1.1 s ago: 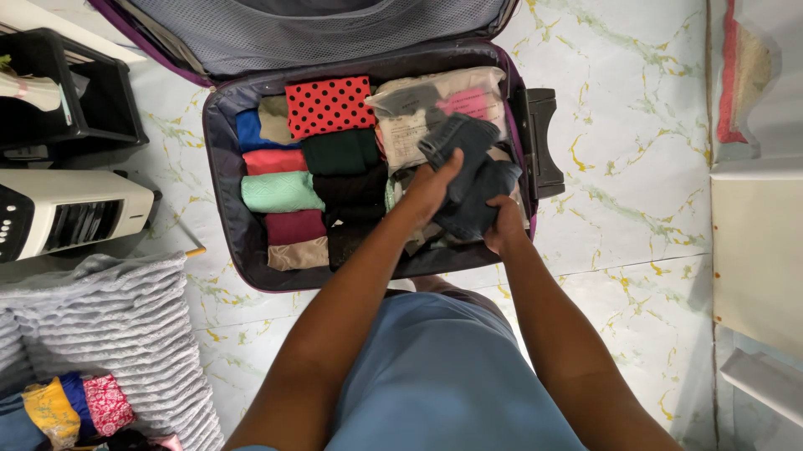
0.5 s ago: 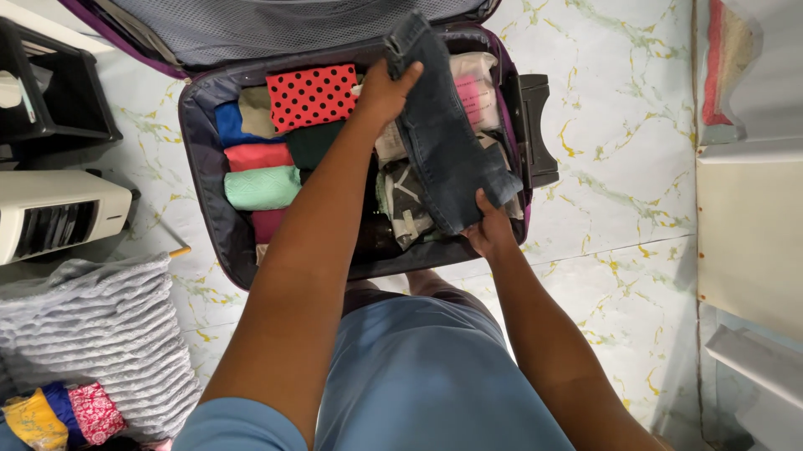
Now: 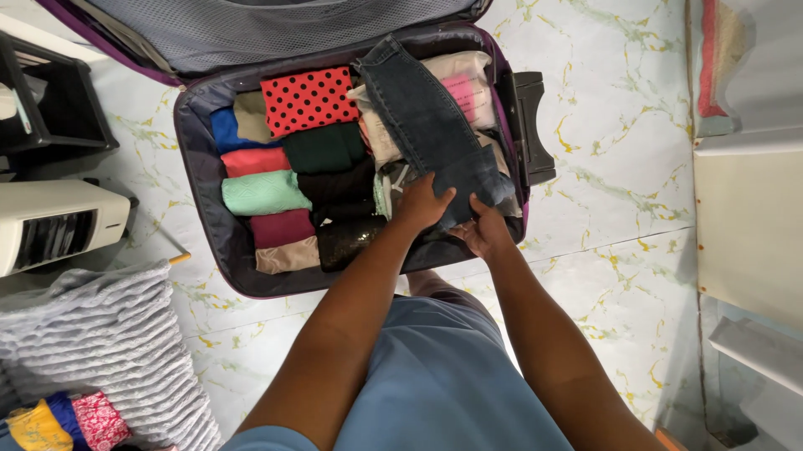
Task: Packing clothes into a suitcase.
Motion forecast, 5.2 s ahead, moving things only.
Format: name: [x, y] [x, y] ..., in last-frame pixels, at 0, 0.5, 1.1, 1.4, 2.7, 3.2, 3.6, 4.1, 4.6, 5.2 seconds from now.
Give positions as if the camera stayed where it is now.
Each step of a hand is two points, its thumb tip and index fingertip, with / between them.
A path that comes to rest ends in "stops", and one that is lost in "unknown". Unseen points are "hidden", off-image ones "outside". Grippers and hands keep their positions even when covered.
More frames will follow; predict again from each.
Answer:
dark blue jeans: [434, 134] [439, 153] [446, 178] [447, 184] [459, 227] [475, 273] [470, 294] [475, 286] [482, 284] [497, 291]
left hand: [453, 191]/[430, 172] [475, 204]/[466, 215] [488, 258]/[462, 238] [477, 264]/[462, 230] [508, 325]/[506, 293] [513, 369]/[534, 355] [511, 397]/[523, 376] [498, 386]/[481, 364] [501, 379]/[495, 369] [526, 386]/[519, 373]
right hand: [474, 193]/[464, 194] [525, 203]/[472, 199] [523, 240]/[481, 228] [515, 256]/[487, 248] [528, 313]/[499, 299] [534, 358]/[558, 307] [532, 378]/[539, 358] [528, 391]/[537, 380] [548, 386]/[549, 345] [571, 384]/[564, 360]

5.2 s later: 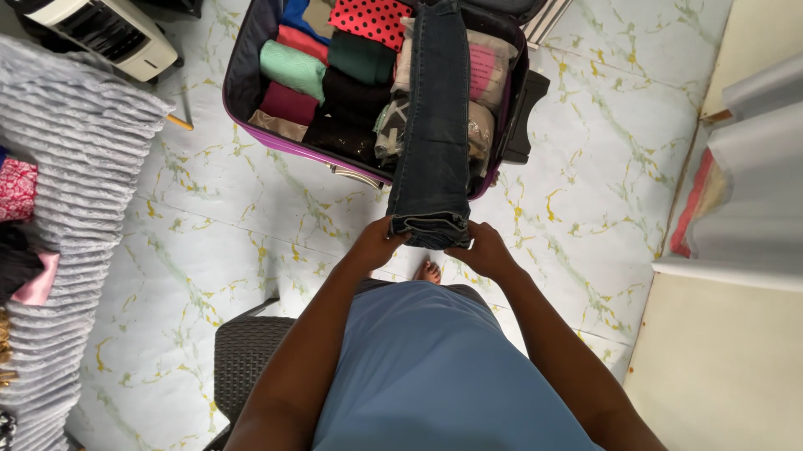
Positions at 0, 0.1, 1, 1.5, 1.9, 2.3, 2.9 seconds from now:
dark blue jeans: [435, 130] [439, 130] [441, 103] [431, 65] [446, 38] [458, 20] [463, 39]
left hand: [410, 236]/[411, 227] [412, 236]/[413, 228] [413, 154]/[408, 139] [403, 92]/[398, 62] [417, 40]/[423, 26] [436, 1]/outside [445, 61]/[421, 42]
right hand: [447, 252]/[453, 236] [452, 252]/[459, 234] [459, 165]/[461, 148] [456, 81]/[467, 67] [471, 33]/[483, 24] outside [488, 43]/[507, 37]

